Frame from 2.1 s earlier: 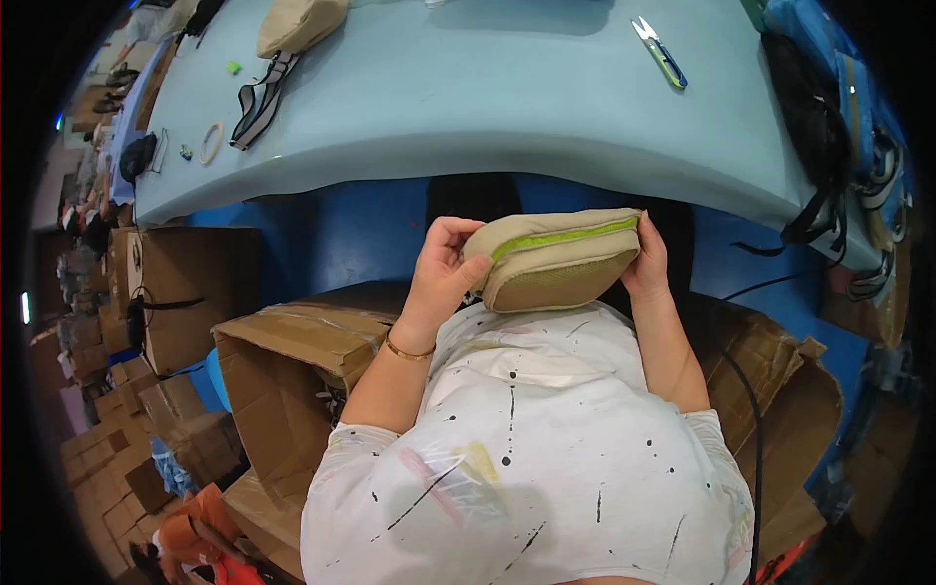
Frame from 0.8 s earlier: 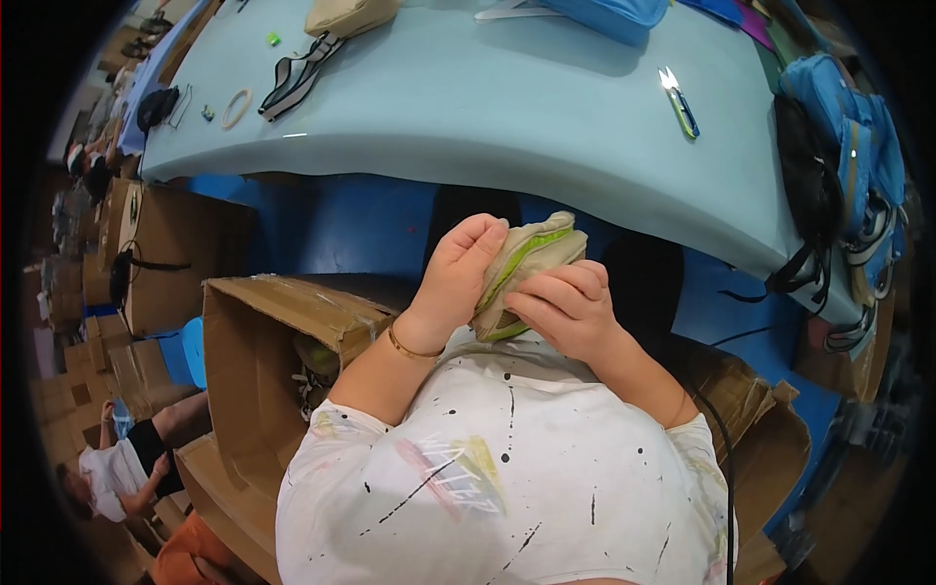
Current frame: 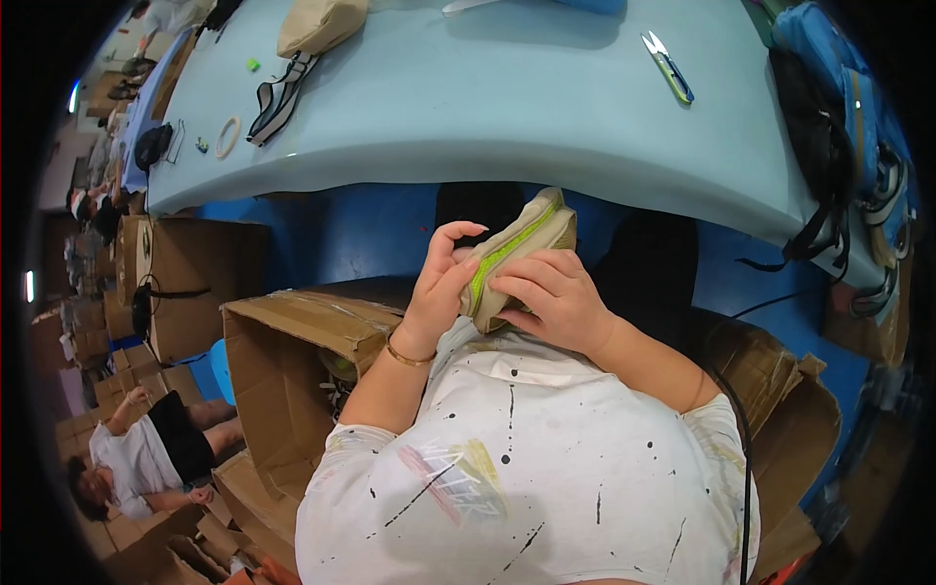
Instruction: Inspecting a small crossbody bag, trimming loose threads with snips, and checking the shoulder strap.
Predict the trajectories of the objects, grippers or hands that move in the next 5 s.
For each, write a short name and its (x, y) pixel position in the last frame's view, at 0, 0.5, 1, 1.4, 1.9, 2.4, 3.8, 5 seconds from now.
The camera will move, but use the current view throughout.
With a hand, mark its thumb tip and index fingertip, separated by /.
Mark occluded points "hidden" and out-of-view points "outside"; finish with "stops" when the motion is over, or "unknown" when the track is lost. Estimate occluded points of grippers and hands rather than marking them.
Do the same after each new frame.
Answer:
khaki and lime green mesh crossbody bag: (519, 252) (497, 251) (495, 257) (486, 258) (496, 269) (507, 271) (500, 245) (508, 255)
left hand: (472, 260)/(476, 227) (442, 283)/(446, 247) (440, 268)/(448, 259) (446, 278)/(453, 277) (462, 300)/(472, 282) (460, 278)/(462, 262) (437, 243)/(440, 255) (466, 279)/(453, 268)
right hand: (512, 308)/(497, 284) (481, 325)/(458, 314) (485, 335)/(454, 327) (485, 336)/(457, 328) (537, 221)/(524, 179) (554, 224)/(542, 199) (492, 290)/(476, 267) (472, 323)/(454, 321)

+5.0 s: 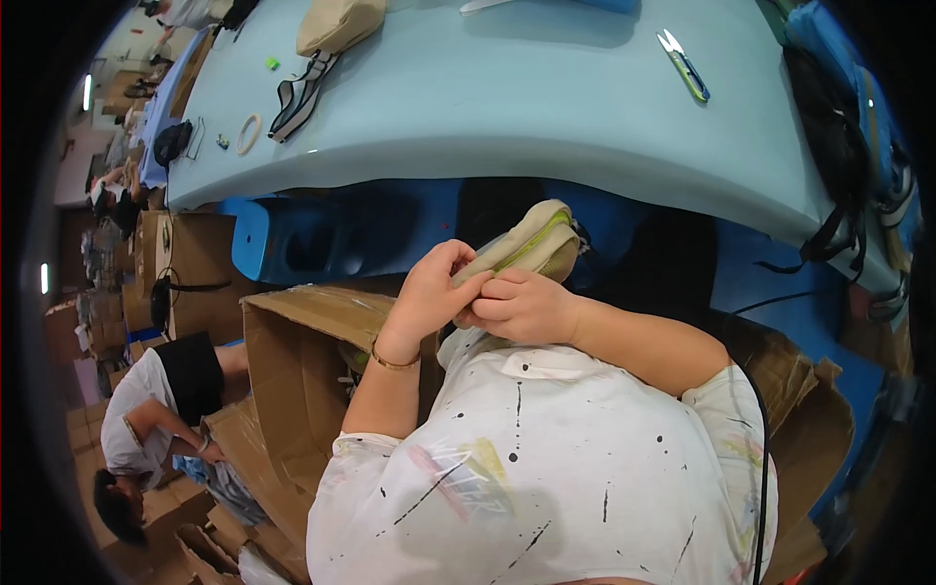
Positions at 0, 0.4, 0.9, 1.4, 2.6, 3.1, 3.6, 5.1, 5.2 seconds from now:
khaki and lime green mesh crossbody bag: (526, 252) (521, 257) (496, 287) (465, 205) (457, 64) (466, 70) (470, 72) (477, 75) (479, 75)
left hand: (484, 275)/(471, 264) (514, 241)/(508, 223) (476, 260)/(490, 255) (478, 218)/(455, 172) (557, 95)/(535, 39) (550, 73)/(541, 32) (557, 79)/(544, 30) (432, 79)/(413, 56) (432, 77)/(414, 56)
right hand: (490, 319)/(472, 316) (484, 344)/(468, 339) (526, 263)/(525, 230) (511, 147)/(494, 157) (556, 13)/(553, 20) (554, 9)/(537, 29) (559, 12)/(536, 28) (563, 12)/(561, 39) (564, 12)/(561, 38)

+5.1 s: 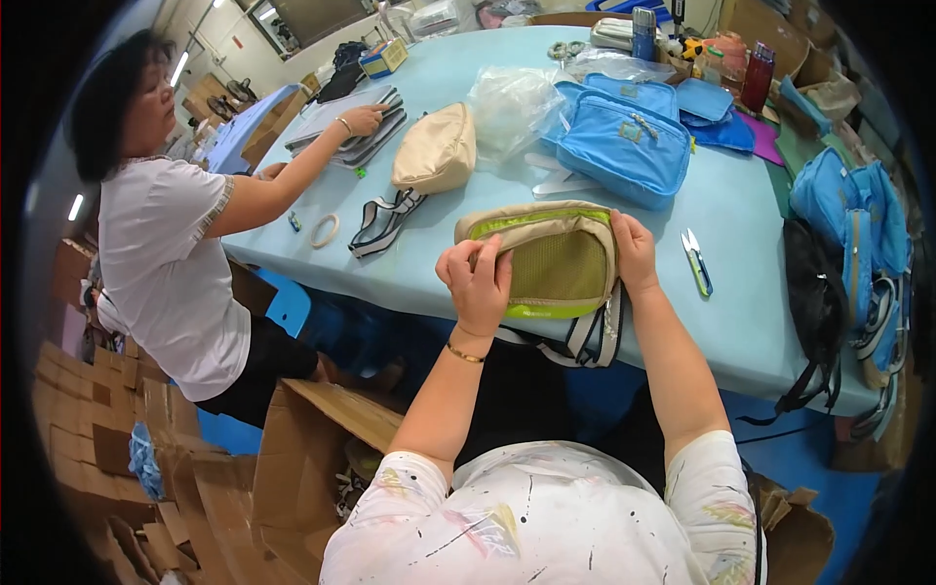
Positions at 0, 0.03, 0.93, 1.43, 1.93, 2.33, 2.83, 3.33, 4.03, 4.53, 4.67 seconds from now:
left hand: (505, 258)/(498, 237) (506, 256)/(498, 237) (510, 253)/(497, 236) (525, 256)/(511, 231) (521, 262)/(510, 238) (521, 266)/(517, 244) (519, 268)/(520, 247) (505, 255)/(497, 234) (493, 236)/(479, 216) (490, 240)/(487, 224) (489, 242)/(484, 225)
right hand: (613, 214)/(607, 236) (614, 213)/(607, 235) (618, 212)/(608, 232) (617, 216)/(612, 233) (620, 216)/(615, 234) (620, 217)/(616, 236) (620, 216)/(615, 234) (618, 214)/(607, 225) (611, 206)/(596, 204) (629, 210)/(607, 214) (627, 213)/(605, 218)

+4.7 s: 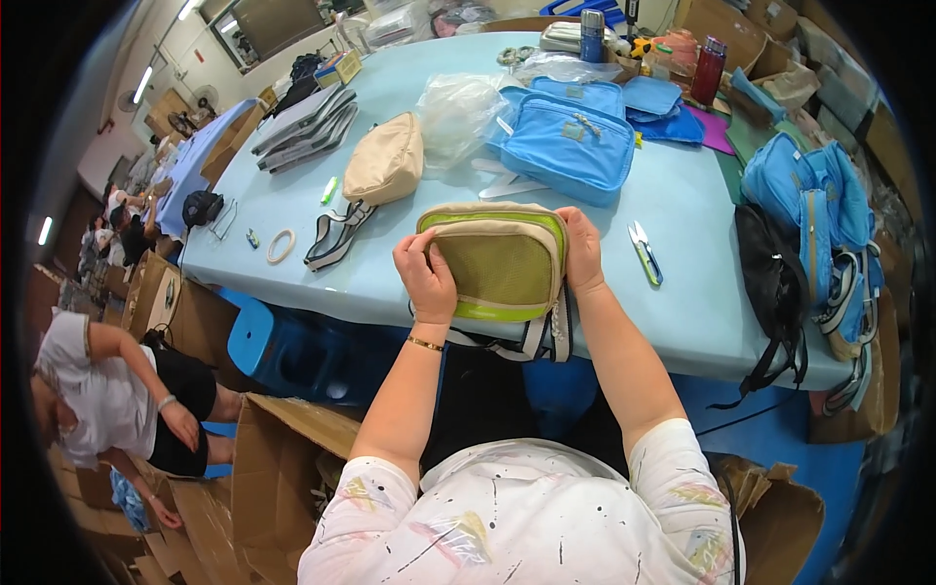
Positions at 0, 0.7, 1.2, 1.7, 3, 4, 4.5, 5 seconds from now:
right hand: (571, 210)/(550, 216) (568, 213)/(546, 230) (576, 218)/(555, 233) (571, 213)/(555, 227) (589, 212)/(569, 222) outside/(819, 567) unknown

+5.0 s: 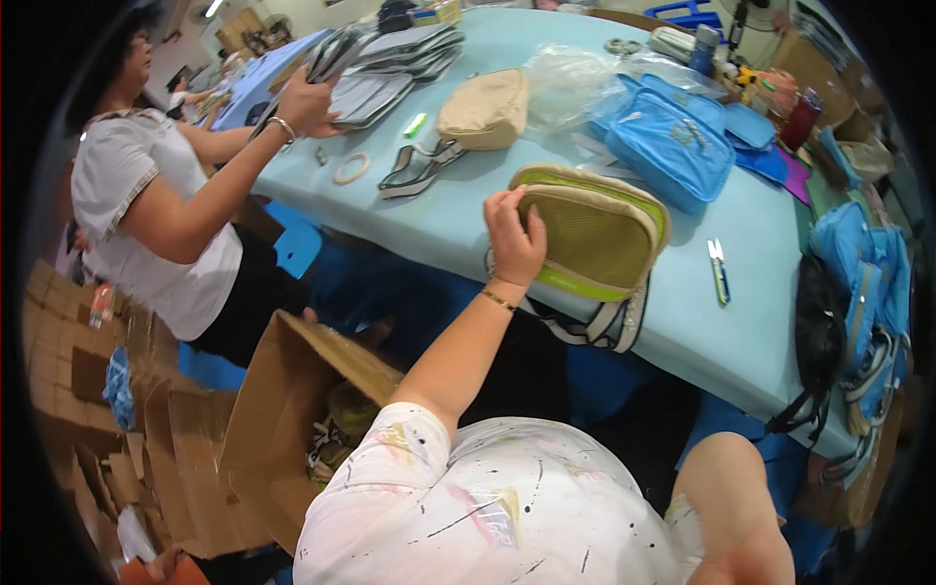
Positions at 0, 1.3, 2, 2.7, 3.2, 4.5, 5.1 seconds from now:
khaki and lime green mesh crossbody bag: (589, 233) (583, 224) (638, 292) (626, 326) (585, 285) (622, 290) (605, 286)
left hand: (535, 209)/(523, 188) (518, 193)/(498, 172) (524, 295)/(515, 264) (576, 289)/(559, 284) (512, 261)/(528, 266) (567, 250)/(579, 250) (525, 239)/(544, 235)

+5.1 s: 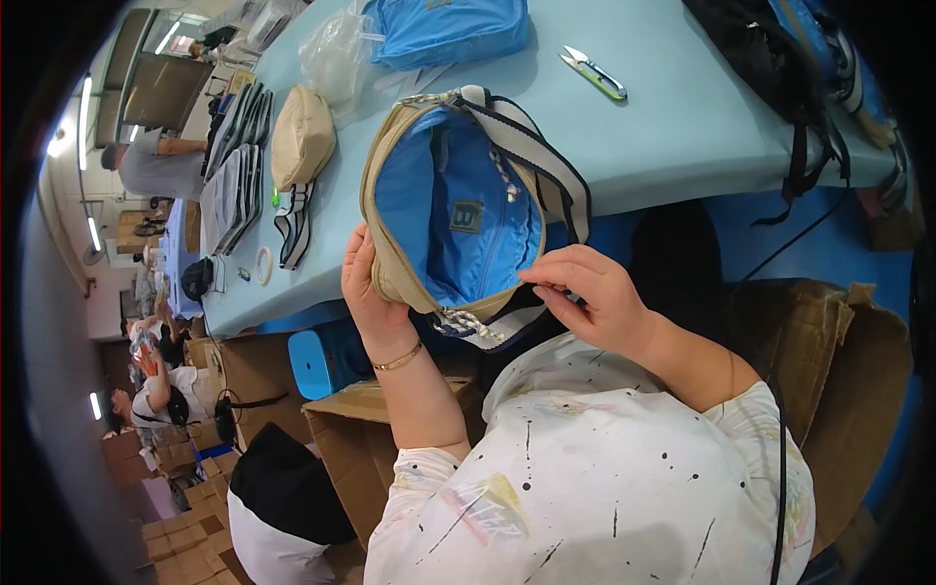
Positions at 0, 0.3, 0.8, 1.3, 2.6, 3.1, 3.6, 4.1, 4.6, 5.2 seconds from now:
khaki and lime green mesh crossbody bag: (453, 208) (457, 211) (443, 230) (456, 215) (446, 191) (414, 195) (412, 207) (431, 204) (441, 206) (440, 208)
left hand: (361, 236)/(373, 216) (361, 243)/(376, 223) (350, 270)/(353, 253) (376, 249)/(384, 234) (477, 296)/(473, 281) (372, 282)/(348, 271) (444, 247)/(411, 247) (461, 234)/(440, 215) (447, 232)/(436, 229) (456, 224)/(445, 223)
right hand: (545, 291)/(528, 278) (546, 292)/(528, 276) (548, 327)/(530, 328) (524, 316)/(523, 296) (515, 246)/(516, 255) (526, 147)/(504, 155) (511, 257)/(509, 254) (534, 219)/(537, 219) (522, 214)/(532, 197) (521, 230)/(534, 199)

